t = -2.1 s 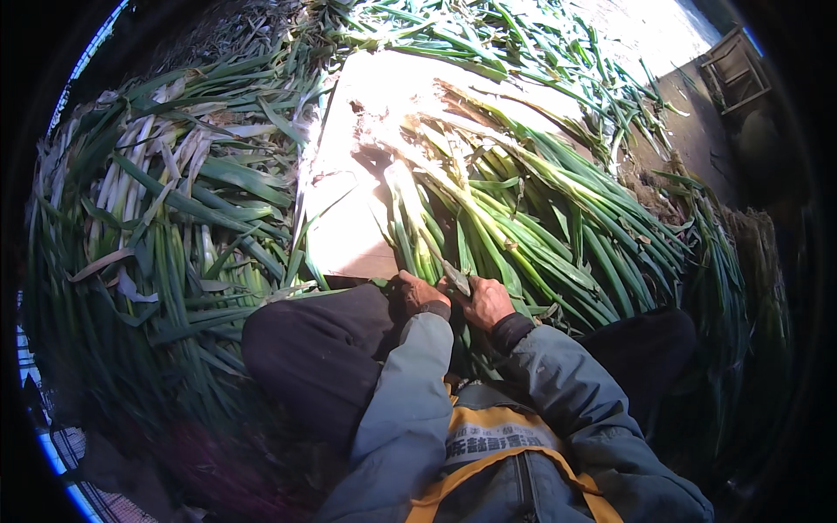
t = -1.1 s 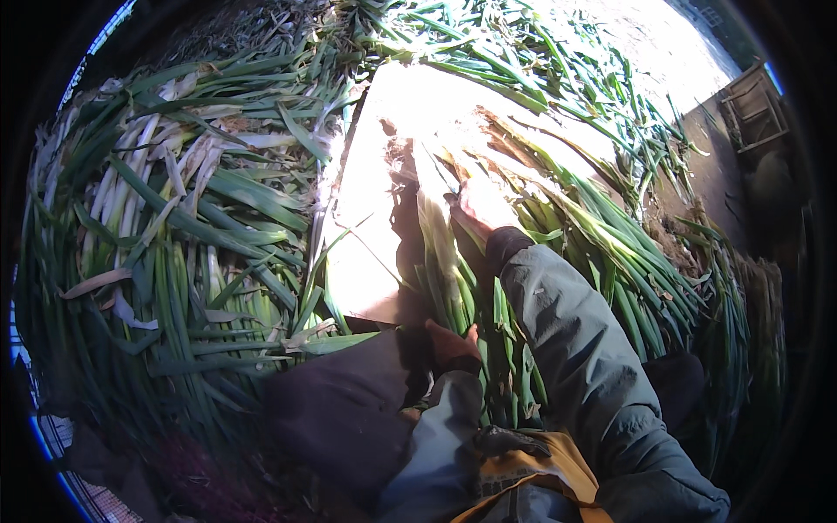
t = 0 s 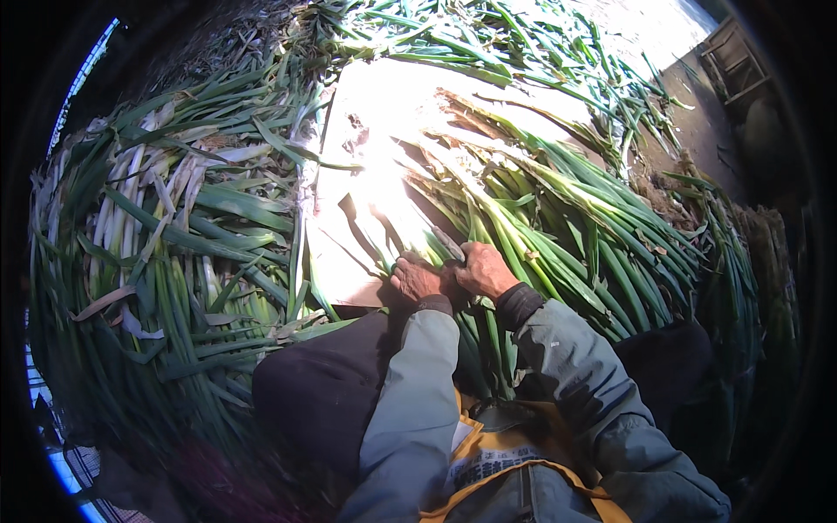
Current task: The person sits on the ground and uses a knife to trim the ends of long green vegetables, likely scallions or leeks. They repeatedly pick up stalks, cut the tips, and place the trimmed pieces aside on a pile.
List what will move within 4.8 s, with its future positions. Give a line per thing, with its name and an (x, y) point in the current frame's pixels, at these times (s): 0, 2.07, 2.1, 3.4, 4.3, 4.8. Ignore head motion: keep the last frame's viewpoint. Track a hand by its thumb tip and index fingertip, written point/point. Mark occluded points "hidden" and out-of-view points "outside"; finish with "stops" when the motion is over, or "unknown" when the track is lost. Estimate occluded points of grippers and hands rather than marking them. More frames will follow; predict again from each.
small knife: (445, 241) (500, 295) (503, 298) (439, 157) (468, 236) (509, 217)
bunch of green scallions: (413, 248) (454, 260) (455, 259) (470, 263) (448, 259) (463, 268)
left hand: (444, 261)/(406, 256) (465, 272)/(455, 267) (470, 270)/(459, 266) (487, 281)/(476, 268) (443, 274)/(451, 267) (458, 276)/(463, 260)
right hand: (452, 264)/(463, 262) (501, 319)/(513, 310) (508, 323)/(519, 315) (449, 184)/(456, 176) (477, 260)/(486, 256) (508, 239)/(516, 235)

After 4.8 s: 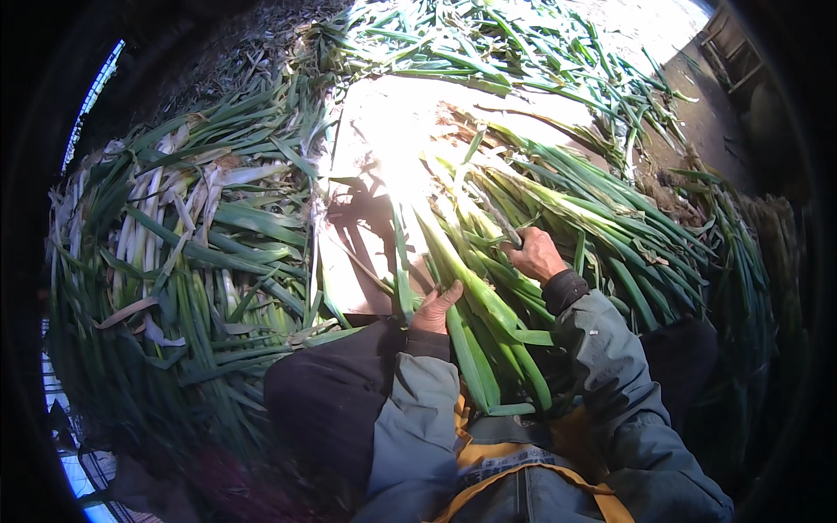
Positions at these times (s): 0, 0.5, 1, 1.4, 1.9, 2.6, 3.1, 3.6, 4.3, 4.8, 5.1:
small knife: (505, 225) (546, 228) (536, 233) (532, 252) (505, 269) (480, 304) (432, 251) (408, 215) (432, 215) (465, 204) (523, 263)
bunch of green scallions: (456, 277) (153, 129) (217, 273) (210, 276) hidden hidden hidden hidden hidden hidden hidden
bunch of green scallions: hidden hidden (482, 270) (482, 270) (455, 280) (445, 288) (450, 285) (454, 284) (467, 282) (463, 277) (478, 273)
left hand: (455, 285)/(461, 270) (131, 92)/(158, 82) (222, 284)/(203, 270) (397, 260)/(396, 268) (464, 287)/(439, 286) (467, 298)/(458, 291) (476, 299)/(469, 294) (479, 305)/(478, 302) (485, 298)/(483, 294) (470, 290)/(472, 285) (482, 282)/(479, 272)
right hand: (504, 246)/(513, 242) (543, 245)/(554, 244) (535, 253)/(544, 246) (530, 274)/(541, 262) (508, 290)/(519, 280) (485, 325)/(496, 319) (437, 269)/(451, 265) (421, 237)/(427, 231) (439, 235)/(451, 227) (463, 226)/(481, 222) (528, 286)/(531, 275)

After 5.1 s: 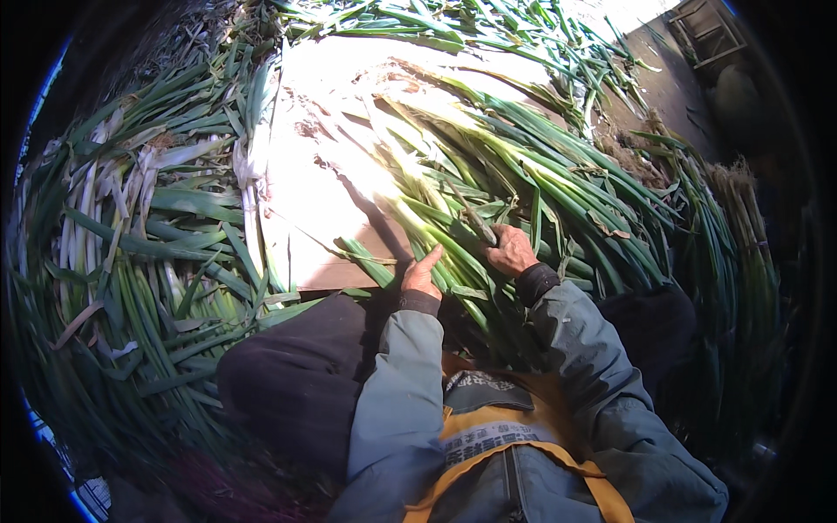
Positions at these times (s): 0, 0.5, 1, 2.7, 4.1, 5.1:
small knife: (479, 225) (445, 266) (444, 254) (380, 220) (349, 182) (437, 255)
bunch of green scallions: (432, 238) (399, 249) (397, 248) (390, 252) (392, 244) (386, 252)
left hand: (436, 246)/(432, 236) (404, 255)/(404, 249) (406, 259)/(410, 251) (421, 271)/(429, 263) (423, 267)/(425, 259) (383, 262)/(400, 246)
right hand: (486, 248)/(488, 237) (459, 289)/(462, 276) (449, 275)/(462, 266) (400, 233)/(414, 227) (370, 200)/(379, 192) (442, 278)/(457, 273)

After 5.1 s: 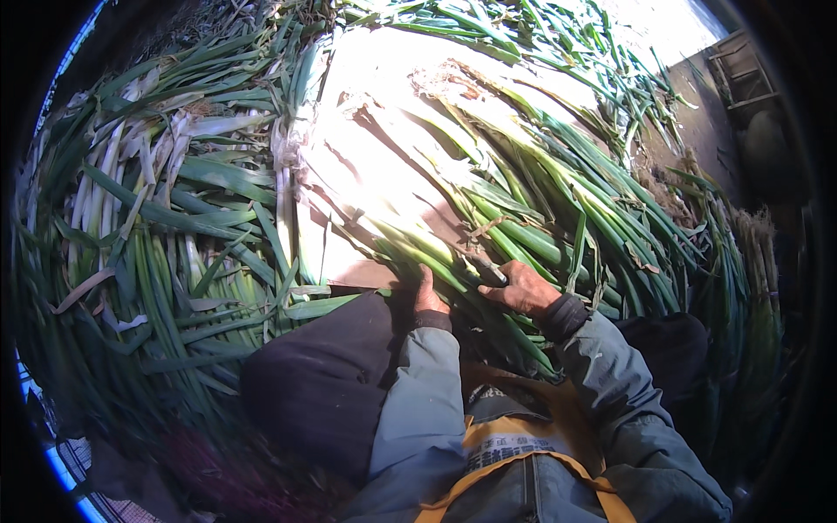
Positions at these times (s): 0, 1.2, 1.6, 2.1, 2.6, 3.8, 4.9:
small knife: (484, 267) (427, 184) (411, 164) (521, 278) (525, 300) (436, 219) (608, 227)
bunch of green scallions: (429, 255) (434, 249) (443, 249) (444, 263) (448, 257) (437, 249) (87, 100)
left hand: (425, 265)/(442, 251) (428, 265)/(459, 261) (437, 274)/(460, 268) (428, 262)/(444, 256) (431, 254)/(452, 246) (455, 268)/(461, 260) unknown
right hand: (487, 291)/(500, 287) (429, 208)/(445, 201) (412, 177)/(411, 174) (533, 303)/(540, 294) (538, 327)/(554, 322) (446, 234)/(458, 228) (595, 246)/(600, 238)

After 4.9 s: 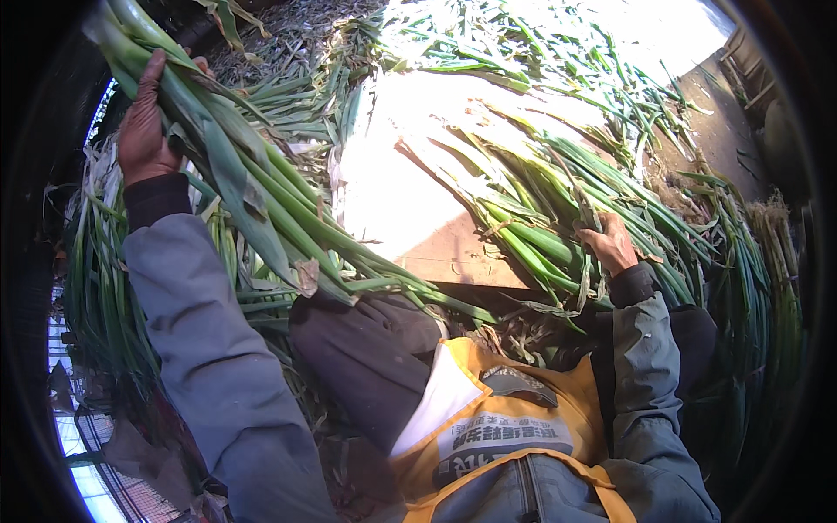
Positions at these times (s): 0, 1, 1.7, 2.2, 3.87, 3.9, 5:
small knife: (587, 213) (534, 239) (515, 261) (489, 269) (470, 225) (476, 234) (441, 199)
bunch of green scallions: (196, 111) (314, 250) stops
bunch of green scallions: (504, 229) (504, 229) (462, 258) (466, 259) stops
left hand: (154, 65)/(178, 60) (447, 234)/(437, 243) (479, 280)/(466, 282) (486, 287)/(471, 293) (500, 288)/(486, 289) stops
right hand: (575, 230)/(584, 226) (532, 265)/(547, 248) (505, 280)/(516, 274) (490, 285)/(506, 282) (471, 235)/(484, 233) (479, 248)/(492, 246) (446, 211)/(461, 210)

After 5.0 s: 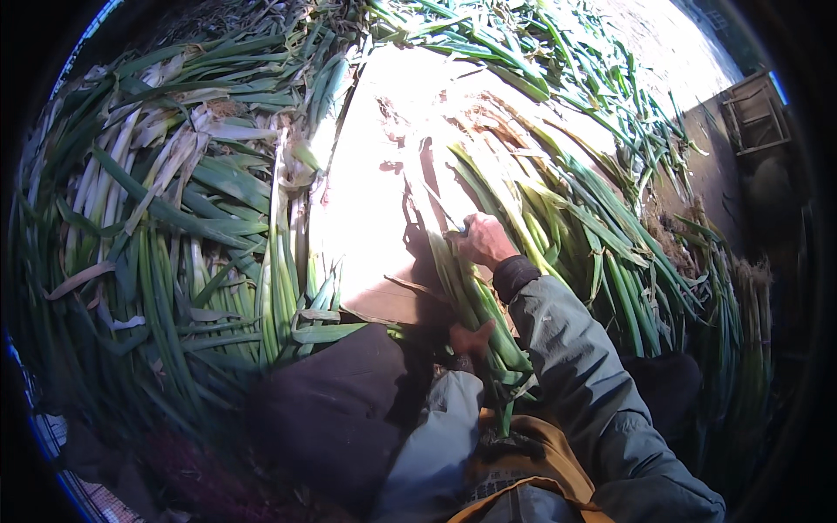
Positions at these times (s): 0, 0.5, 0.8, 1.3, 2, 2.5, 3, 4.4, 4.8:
small knife: (449, 216) (438, 180) (439, 192) (439, 188) (444, 165) (485, 201) (530, 278) (526, 323) (500, 286)
right hand: (454, 233)/(470, 232) (448, 203)/(463, 196) (446, 212)/(461, 207) (454, 208)/(467, 201) (475, 174)/(480, 177) (480, 227)/(497, 223) (521, 301)/(526, 295) (526, 344)/(536, 325) (499, 307)/(515, 304)

